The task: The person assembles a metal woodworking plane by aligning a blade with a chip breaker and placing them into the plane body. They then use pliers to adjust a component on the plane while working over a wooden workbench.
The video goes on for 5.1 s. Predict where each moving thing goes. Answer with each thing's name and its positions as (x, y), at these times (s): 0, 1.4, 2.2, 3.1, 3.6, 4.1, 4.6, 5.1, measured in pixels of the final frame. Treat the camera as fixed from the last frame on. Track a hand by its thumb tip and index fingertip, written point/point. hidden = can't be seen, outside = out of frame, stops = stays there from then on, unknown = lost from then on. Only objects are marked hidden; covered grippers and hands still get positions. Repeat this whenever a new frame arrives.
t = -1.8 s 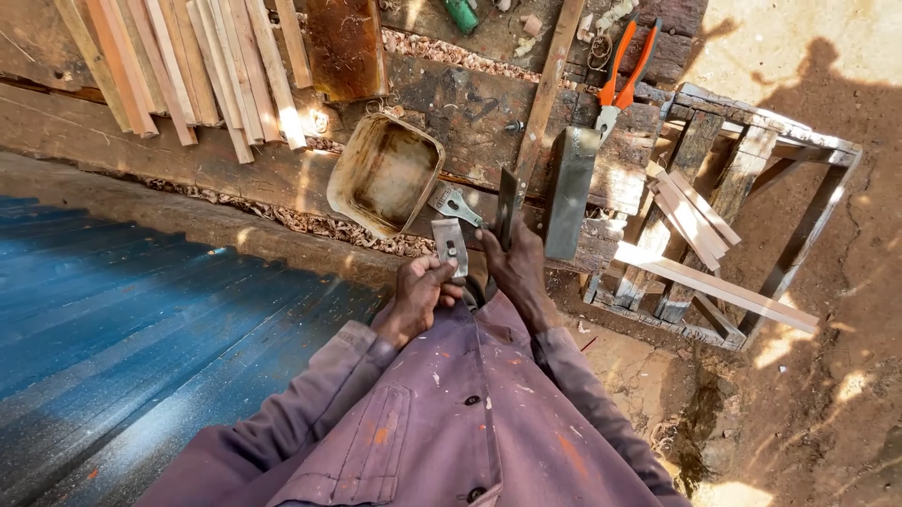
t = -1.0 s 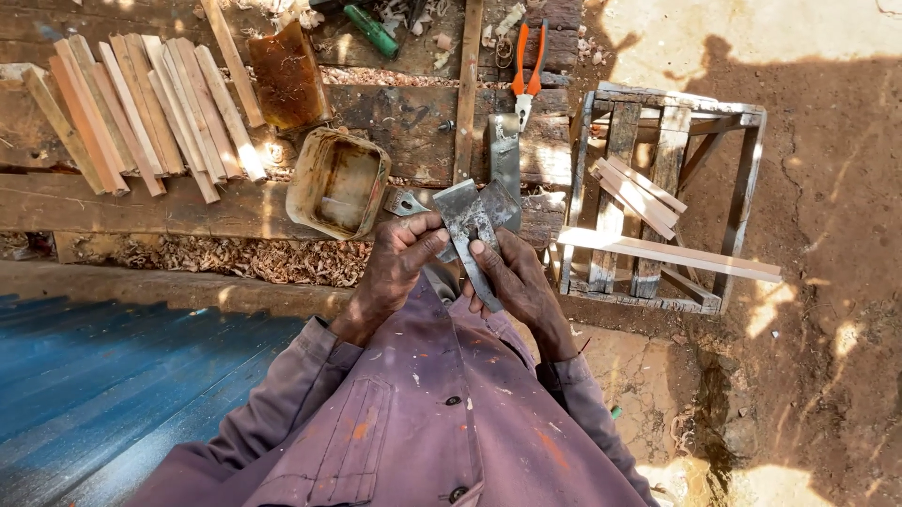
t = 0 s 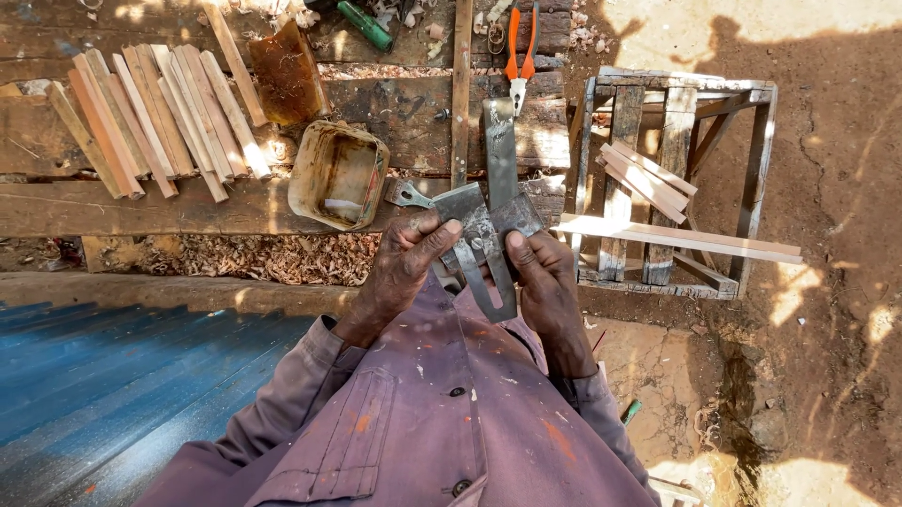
slotted steel plane blade: (476, 251) (474, 267) (474, 242) (460, 256) (453, 261) (469, 271) (476, 282) (474, 281)
left hand: (456, 227)/(450, 256) (466, 255)/(493, 216) (460, 226)/(450, 221) (437, 255)/(466, 212) (420, 266)/(455, 218) (424, 279)/(473, 226) (435, 288)/(486, 239) (428, 289)/(480, 239)
right hand: (504, 231)/(494, 269) (480, 248)/(470, 271) (472, 236)/(468, 252) (470, 247)/(472, 268) (463, 255)/(464, 249) (457, 298)/(493, 245) (471, 303)/(501, 261) (468, 302)/(498, 261)

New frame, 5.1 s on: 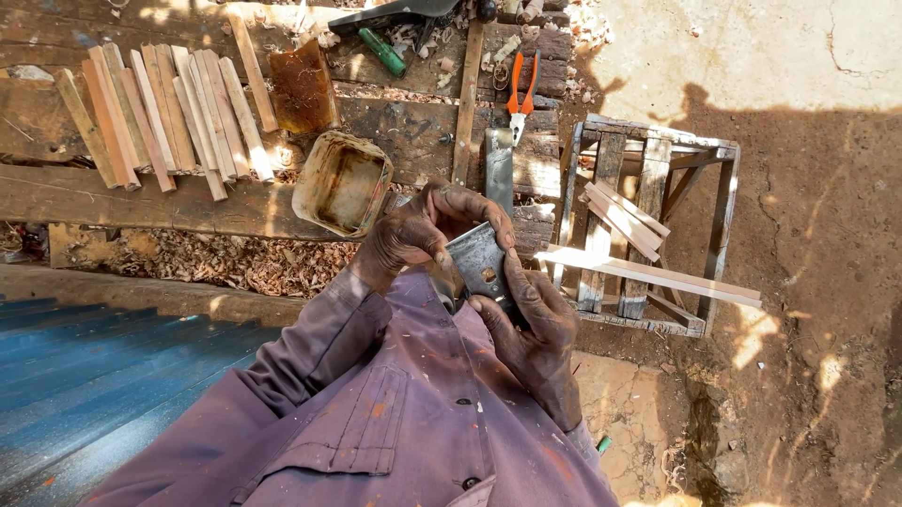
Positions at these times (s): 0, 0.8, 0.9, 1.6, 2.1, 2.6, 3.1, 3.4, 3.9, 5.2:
slotted steel plane blade: (485, 273) (482, 272) (481, 271) (483, 275) (478, 278) (476, 277) (488, 260) (488, 258) (489, 263) (447, 285)
left hand: (445, 274)/(494, 234) (448, 277)/(496, 235) (450, 275)/(497, 234) (445, 277)/(493, 234) (440, 276)/(488, 235) (438, 274)/(484, 234) (458, 260)/(498, 214) (496, 226)/(515, 220) (495, 221)/(513, 221) (416, 242)/(463, 244)
right hand: (475, 296)/(507, 256) (494, 281)/(510, 256) (492, 281)/(509, 256) (496, 274)/(506, 253) (492, 274)/(502, 255) (490, 274)/(500, 255) (502, 258)/(514, 240) (500, 257)/(512, 239) (522, 246)/(515, 235) (455, 286)/(445, 284)

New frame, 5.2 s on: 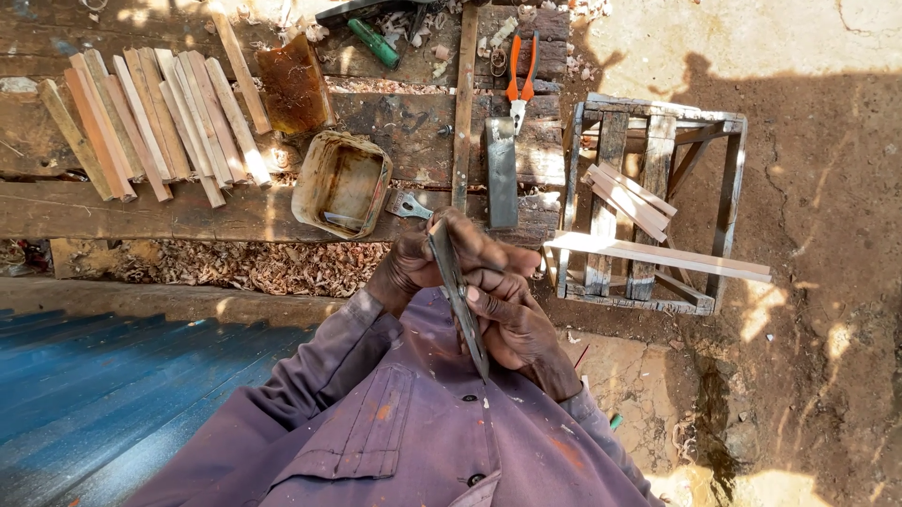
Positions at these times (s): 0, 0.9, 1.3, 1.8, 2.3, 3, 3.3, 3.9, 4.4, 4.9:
slotted steel plane blade: (458, 293) (475, 247) (470, 245) (464, 236) (475, 221) (419, 230) (395, 227) (421, 212) (422, 199) (425, 198)
metal lever cap: (409, 206) (409, 206) (409, 206) (409, 206) (409, 206) (409, 206) (399, 197) (464, 167) (442, 188) (430, 191)
left hand: (425, 252)/(473, 252) (474, 217)/(462, 238) (467, 211)/(457, 231) (468, 213)/(457, 233) (466, 212)/(464, 228) (413, 211)/(414, 220) (382, 205)/(391, 217) (419, 184)/(423, 205) (419, 200)/(439, 188) (417, 202)/(433, 188)
right hand: (465, 290)/(455, 289) (490, 244)/(484, 251) (489, 238)/(500, 227) (468, 244)/(481, 246) (485, 239)/(486, 264) (435, 192)/(453, 213) (421, 215)/(423, 201) (481, 165)/(467, 176) (457, 198)/(461, 200) (452, 192)/(460, 196)

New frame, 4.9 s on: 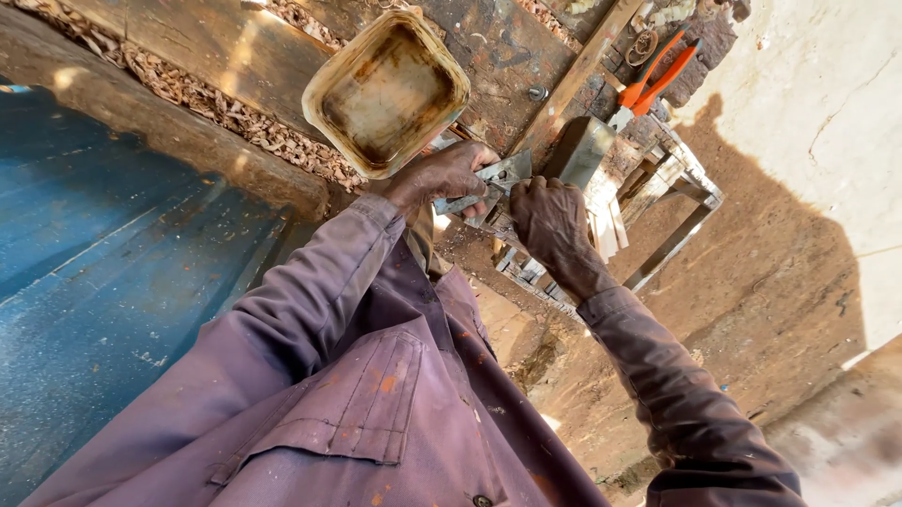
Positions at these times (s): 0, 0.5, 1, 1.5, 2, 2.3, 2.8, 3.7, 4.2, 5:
slotted steel plane blade: (486, 186) (488, 186) (494, 182) (496, 185) (496, 182) (502, 180) (554, 239) (594, 429) (585, 415) (565, 327)
metal lever cap: (505, 193) hidden hidden hidden hidden (524, 178) (576, 272) (618, 417) (612, 410) (589, 348)
left hand: (479, 191)/(498, 175) (484, 183)/(492, 168) (484, 184)/(486, 179) (485, 181)/(492, 172) (488, 180)/(490, 175) (488, 191)/(499, 174) (564, 227)/(573, 223) (633, 453)/(677, 430) (617, 440)/(655, 368) (618, 290)/(592, 255)
right hand: (527, 208)/(529, 213) (525, 225)/(528, 199) (521, 205)/(528, 210) (511, 209)/(524, 212) (499, 208)/(521, 214) (519, 205)/(531, 210) (538, 257)/(541, 290) (557, 416)/(565, 418) (557, 407)/(563, 411) (546, 350)/(560, 359)

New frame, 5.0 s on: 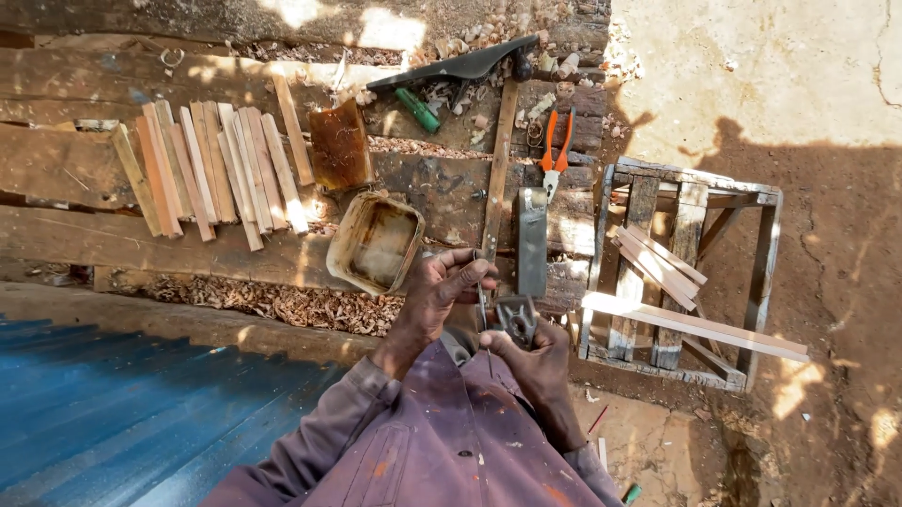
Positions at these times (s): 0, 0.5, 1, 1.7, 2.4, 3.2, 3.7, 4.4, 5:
slotted steel plane blade: (483, 310) (525, 264) (565, 250) (603, 308) (615, 320) (598, 344) (516, 398) (495, 432) (480, 431)
steel chip breaker: hidden (521, 224) (566, 214) (606, 264) (617, 274) (597, 286) (508, 340) (499, 386) (489, 386)
metal lever cap: (516, 321) (558, 238) (601, 231) (641, 286) (652, 296) (655, 318) (565, 364) (538, 393) (534, 393)
black hand plane body: (451, 70) (451, 70) (479, 46) (505, 94) (486, 126) (489, 245) (482, 277) (508, 333) (502, 344)
left hand: (487, 261)/(487, 255) (450, 96)/(440, 90) (456, 64)/(453, 72) (490, 140)/(490, 64) (498, 164)/(483, 92) (476, 242)/(514, 239) (468, 308)/(467, 273) (500, 387)/(516, 331) (516, 386)/(523, 335)
right hand: (478, 333)/(499, 340) (531, 246)/(543, 257) (574, 236)/(585, 248) (613, 291)/(626, 303) (623, 301)/(632, 316) (610, 329)/(636, 336) (527, 380)/(551, 381) (504, 398)/(513, 430) (505, 411)/(511, 421)

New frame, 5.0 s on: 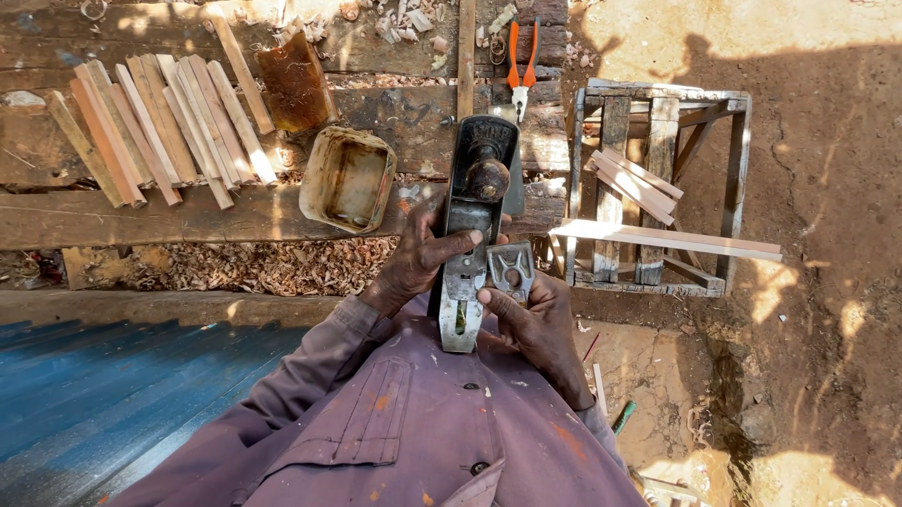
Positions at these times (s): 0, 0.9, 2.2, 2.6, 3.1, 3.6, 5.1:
slotted steel plane blade: (461, 310) (464, 306) (457, 283) (458, 280) (457, 282) (444, 289) (429, 279)
steel chip breaker: (465, 268) (468, 264) (453, 245) (452, 242) (451, 242) hidden hidden
metal lever cap: (510, 272) (514, 265) (493, 290) (510, 283) (487, 249) (452, 226) (433, 220)
black hand plane body: (474, 225) (475, 223) (452, 207) (448, 207) (447, 207) (448, 205) (432, 190)
left hand: (489, 257)/(492, 211) (510, 237)/(508, 212) (468, 212)/(471, 190) (467, 213)/(465, 190) (467, 204)/(465, 187) (464, 188)/(468, 199) (447, 196)/(450, 184)
right hand: (484, 292)/(491, 302) (484, 271)/(493, 277) (461, 323)/(479, 300) (483, 315)/(494, 288) (491, 269)/(485, 266) (445, 244)/(453, 228) (427, 256)/(435, 252)

